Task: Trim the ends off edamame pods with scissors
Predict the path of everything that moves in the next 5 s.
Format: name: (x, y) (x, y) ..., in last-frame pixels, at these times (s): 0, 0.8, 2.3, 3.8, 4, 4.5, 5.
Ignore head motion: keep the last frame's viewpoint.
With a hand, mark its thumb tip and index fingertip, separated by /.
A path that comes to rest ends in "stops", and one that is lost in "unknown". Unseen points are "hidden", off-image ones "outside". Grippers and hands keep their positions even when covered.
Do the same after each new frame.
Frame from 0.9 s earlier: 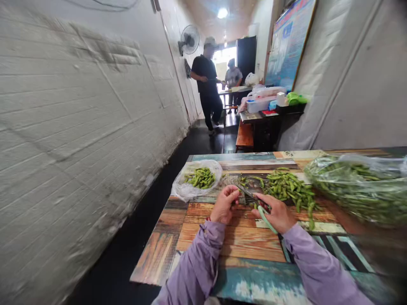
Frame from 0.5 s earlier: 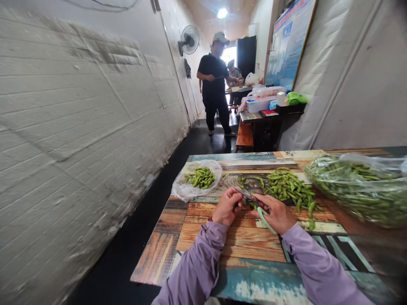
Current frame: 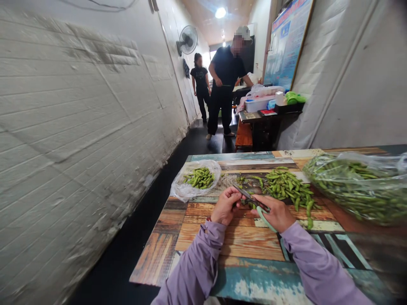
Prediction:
scissors with mint-green handles: (252, 201) (265, 194) (255, 200) stops
small handful of green edamame pods: (240, 198) (255, 203) (237, 195) stops
left hand: (243, 195)/(240, 195) (259, 209)/(256, 208) (246, 195)/(243, 198) (242, 193)/(241, 191) stops
right hand: (253, 211)/(251, 198) (260, 198)/(262, 187) (254, 212)/(251, 195) stops

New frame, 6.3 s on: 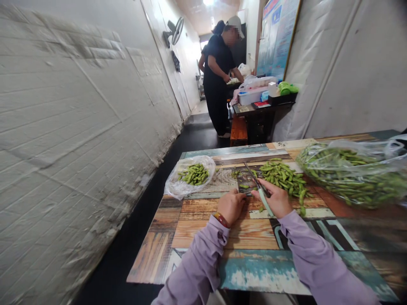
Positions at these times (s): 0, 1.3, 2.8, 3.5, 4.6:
scissors with mint-green handles: (259, 186) (258, 185) (248, 194) (248, 196) (249, 192)
small handful of green edamame pods: (244, 196) (231, 193) stops
left hand: (245, 201)/(248, 201) (238, 192)/(236, 188) (238, 189)/(239, 190) (241, 191)/(243, 193) (235, 186)/(233, 189)
right hand: (253, 192)/(255, 180) (254, 191)/(255, 179) (247, 206)/(245, 189) (248, 207)/(245, 193) (247, 205)/(245, 189)

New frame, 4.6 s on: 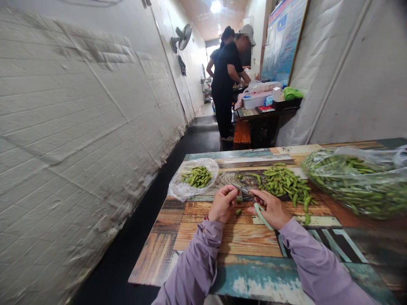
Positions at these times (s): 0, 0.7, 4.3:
small handful of green edamame pods: (236, 195) (223, 195) hidden
left hand: (239, 190)/(237, 192) (227, 182)/(228, 190) (273, 211)/(272, 209)

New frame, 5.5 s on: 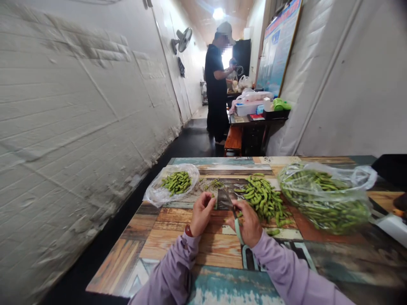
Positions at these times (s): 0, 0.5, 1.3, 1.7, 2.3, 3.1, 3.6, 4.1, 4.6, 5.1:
scissors with mint-green handles: (234, 211) (247, 212) (225, 222) (242, 269) (242, 294) (233, 207) (240, 202) (241, 204) (229, 210) (228, 209)
small handful of green edamame pods: (212, 199) (227, 204) (205, 218) (212, 264) outside (213, 205) (227, 208) (220, 205) (211, 202) (209, 204)
left hand: (217, 200)/(215, 201) (228, 204)/(228, 203) (213, 218)/(217, 218) (223, 273)/(228, 265) outside (215, 202)/(214, 202) (226, 209)/(222, 207) (223, 208)/(228, 207) (217, 204)/(216, 202) (216, 203)/(220, 201)
right hand: (230, 221)/(232, 205) (241, 216)/(243, 201) (225, 233)/(224, 213) (239, 288)/(239, 253) outside/(234, 276) (227, 214)/(227, 199) (231, 207)/(232, 196) (232, 209)/(234, 195) (227, 217)/(227, 201) (228, 218)/(227, 201)

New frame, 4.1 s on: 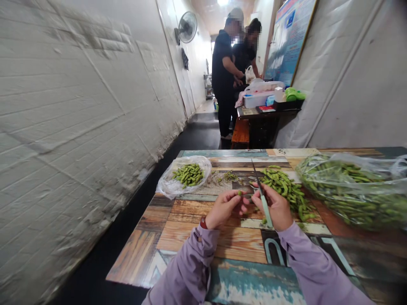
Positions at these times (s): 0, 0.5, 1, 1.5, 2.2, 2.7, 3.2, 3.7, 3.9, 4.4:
scissors with mint-green handles: (262, 194) (249, 200) (248, 199) (248, 200) (270, 186) (279, 181) (275, 185) (268, 190) (258, 197) (253, 201)
small handful of green edamame pods: (240, 194) (230, 192) (228, 194) (229, 194) (233, 192) (247, 196) (259, 199) (242, 197) (238, 192) (231, 191)
left hand: (245, 197)/(248, 197) (238, 193)/(235, 192) (237, 192)/(240, 191) (239, 192)/(242, 196) (238, 194)/(238, 195) (252, 216)/(254, 220) (259, 203)/(261, 202) (242, 194)/(242, 195) (239, 192)/(240, 190) (239, 192)/(239, 191)
right hand: (253, 199)/(253, 185) (247, 207)/(246, 190) (247, 208)/(246, 191) (247, 210)/(245, 193) (263, 191)/(267, 178) (270, 185)/(275, 174) (268, 186)/(272, 176) (260, 194)/(263, 181) (253, 203)/(252, 189) (250, 211)/(247, 193)

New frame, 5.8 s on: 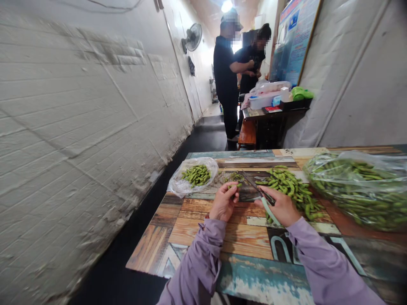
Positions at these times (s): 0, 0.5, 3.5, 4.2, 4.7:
left hand: (238, 187)/(237, 185) (241, 188)/(239, 189) (244, 188)/(244, 187) (246, 191)/(244, 191) (246, 191)/(243, 194)

